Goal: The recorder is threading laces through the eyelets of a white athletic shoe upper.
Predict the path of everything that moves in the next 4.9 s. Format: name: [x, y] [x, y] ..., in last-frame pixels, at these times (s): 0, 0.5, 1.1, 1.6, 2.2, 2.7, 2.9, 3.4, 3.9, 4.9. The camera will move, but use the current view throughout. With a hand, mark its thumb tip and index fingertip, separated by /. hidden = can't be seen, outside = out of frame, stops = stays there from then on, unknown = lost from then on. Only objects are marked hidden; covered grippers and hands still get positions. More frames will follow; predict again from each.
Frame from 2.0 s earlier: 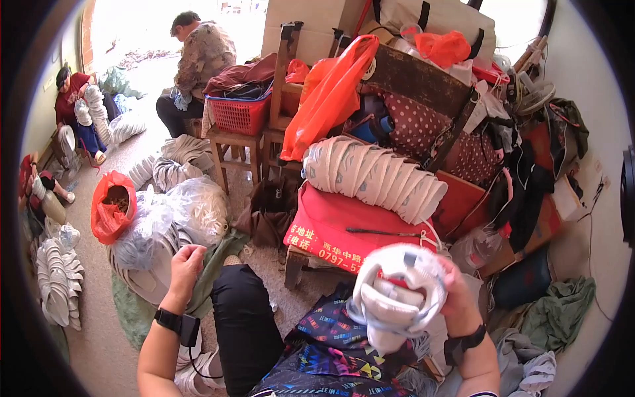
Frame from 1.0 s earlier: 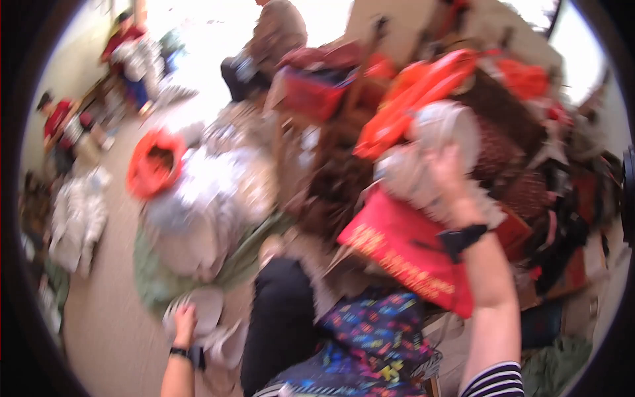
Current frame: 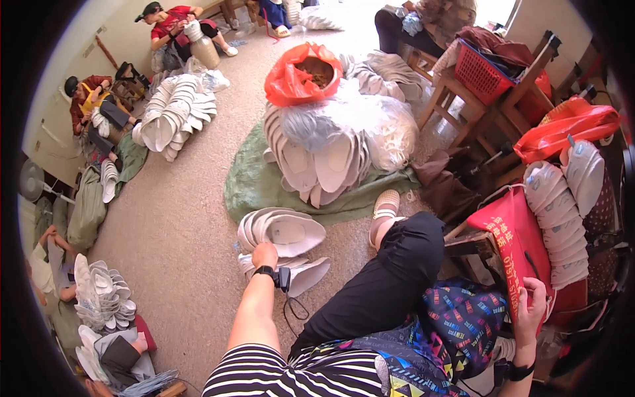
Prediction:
white shoe upper with blue stripes: [285, 232] [347, 219] [501, 339] [487, 346] [478, 340] [476, 328] [474, 328] [474, 327] [477, 331] [499, 335]
thin white liner sheet: hidden [392, 196] [426, 316] [411, 295] [446, 278] stops
left hand: [269, 243]/[269, 249] [316, 203]/[320, 194] [479, 287]/[484, 277] [481, 293]/[482, 277] [484, 337]/[504, 303] [482, 321]/[499, 291] [481, 320]/[497, 289] [481, 322]/[497, 289] [483, 326]/[498, 294] [508, 355]/[486, 374]
right hand: [527, 291]/[529, 283] [499, 270]/[492, 263] [531, 342]/[516, 312] [503, 351]/[512, 337] [494, 336]/[499, 325] [457, 387]/[451, 387] [428, 394]/[426, 394] [419, 384]/[414, 386] [424, 394]/[423, 394] [524, 372]/[527, 372]

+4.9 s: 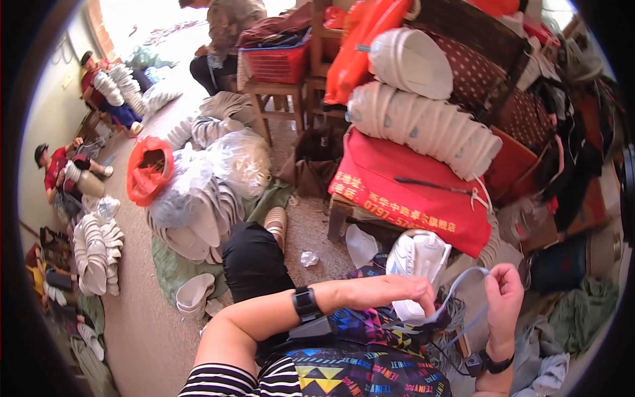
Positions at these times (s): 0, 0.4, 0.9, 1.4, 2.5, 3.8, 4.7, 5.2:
gray-blue shoelace: [462, 278] [459, 276] [472, 283] [424, 296] [422, 285] [426, 279] [369, 270] [383, 273]
left hand: [425, 291]/[427, 315] [425, 285]/[436, 293] [416, 291]/[417, 303] [413, 298]/[410, 306] [405, 291]/[413, 281] [416, 279]/[419, 271] [168, 192]/[166, 186] [184, 198]/[185, 192]
right hand: [489, 278]/[492, 277] [482, 277]/[485, 277] [527, 268]/[529, 256] [440, 294]/[438, 294] [427, 286]/[432, 286] [428, 276]/[426, 282] [449, 305]/[449, 307] [523, 279]/[520, 277]

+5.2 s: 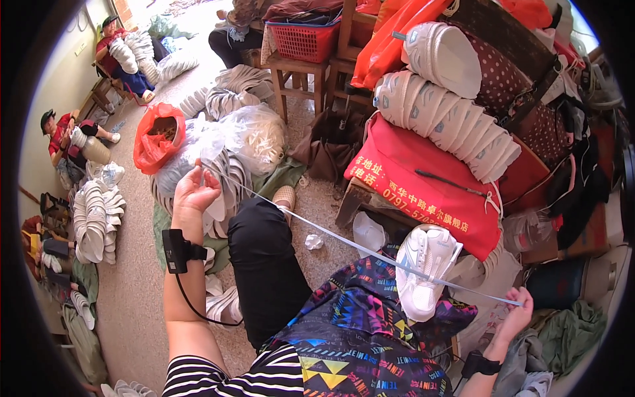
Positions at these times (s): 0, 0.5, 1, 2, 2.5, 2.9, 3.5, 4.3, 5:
gray-blue shoelace: [397, 265] [408, 267] [396, 266] [425, 275] [419, 277] [421, 278] [420, 278] [422, 274] [419, 265]
left hand: [196, 166]/[198, 160] [188, 160]/[192, 155] [192, 151]/[198, 147] [141, 139]/[146, 133] [403, 250]/[405, 251] [407, 271]/[403, 273] [409, 276]/[399, 285] [402, 282]/[421, 266] [410, 277]/[411, 267]
right hand: [524, 291]/[521, 289] [521, 304]/[525, 296] [469, 361]/[472, 357] [532, 338]/[531, 334] [444, 274]/[435, 281] [433, 286]/[429, 298] [434, 287]/[437, 300] [432, 278]/[437, 272] [417, 267]/[418, 262]

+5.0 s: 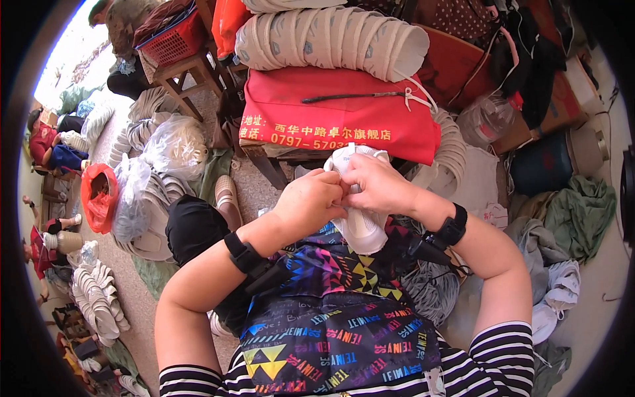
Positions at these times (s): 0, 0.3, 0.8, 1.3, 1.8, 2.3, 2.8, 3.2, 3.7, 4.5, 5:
gray-blue shoelace: [349, 198] [359, 204] [363, 183] [382, 179] [380, 181] [358, 200] [354, 205] [358, 197] [406, 137] [349, 205] [355, 207]
left hand: [344, 215]/[338, 204] [346, 202]/[332, 200] [362, 194]/[356, 188] [373, 205]/[381, 169] [381, 199]/[383, 176] [370, 169]/[366, 157] [348, 140]/[347, 118] [346, 165]/[350, 109] [363, 198]/[379, 188] [306, 176]/[314, 189] [332, 218]/[324, 223]
right hand: [347, 201]/[348, 196] [356, 168]/[359, 166] [379, 208]/[380, 190] [386, 215]/[389, 202] [389, 216]/[392, 204] [371, 196]/[372, 189] [376, 135]/[367, 138] [366, 142]/[351, 141] outside [379, 218]/[383, 206] [397, 208]/[399, 216]

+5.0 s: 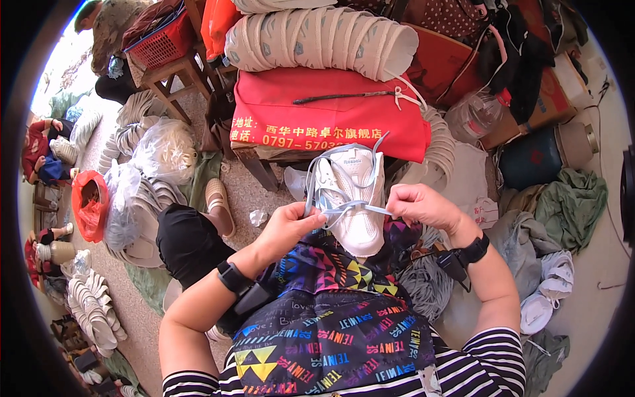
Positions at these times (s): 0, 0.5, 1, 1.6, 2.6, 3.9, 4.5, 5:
gray-blue shoelace: [347, 206] [349, 205] [355, 161] [340, 170] [370, 183] [353, 203] [353, 207] [353, 190]
left hand: [324, 219]/[317, 223] [297, 190]/[306, 205] [314, 13]/[309, 42] [309, 33]/[324, 66] [152, 105]/[162, 96] [315, 190]/[319, 192] [335, 210]/[334, 217] [327, 204]/[335, 191]
right hand: [389, 206]/[392, 214] [406, 195]/[398, 200] [373, 264]/[368, 249] [364, 212]/[370, 204] [448, 99]/[447, 113] [380, 198]/[381, 201] [373, 201]/[381, 200] [377, 199]/[370, 186]

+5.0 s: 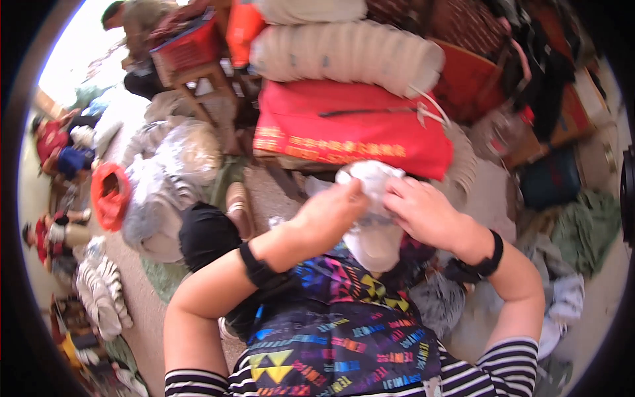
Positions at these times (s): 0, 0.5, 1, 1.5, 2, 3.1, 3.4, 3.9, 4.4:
gray-blue shoelace: [375, 208] [391, 207] [393, 203] [370, 214] [373, 209] [368, 213] [369, 213] [370, 219] [370, 213]
left hand: [349, 219]/[357, 208] [372, 217]/[372, 210] [381, 209]/[376, 207] [359, 179]/[364, 184] [365, 196]/[361, 176] [345, 164]/[352, 184] [353, 231]/[354, 221] [347, 221]/[341, 217] [330, 115]/[328, 165]
right hand: [397, 219]/[392, 205] [407, 222]/[407, 209] [400, 208]/[403, 207] [379, 177]/[378, 185] [373, 200]/[368, 192] [403, 230]/[401, 221] [396, 227]/[398, 217] [407, 224]/[408, 215] [387, 270]/[378, 257]

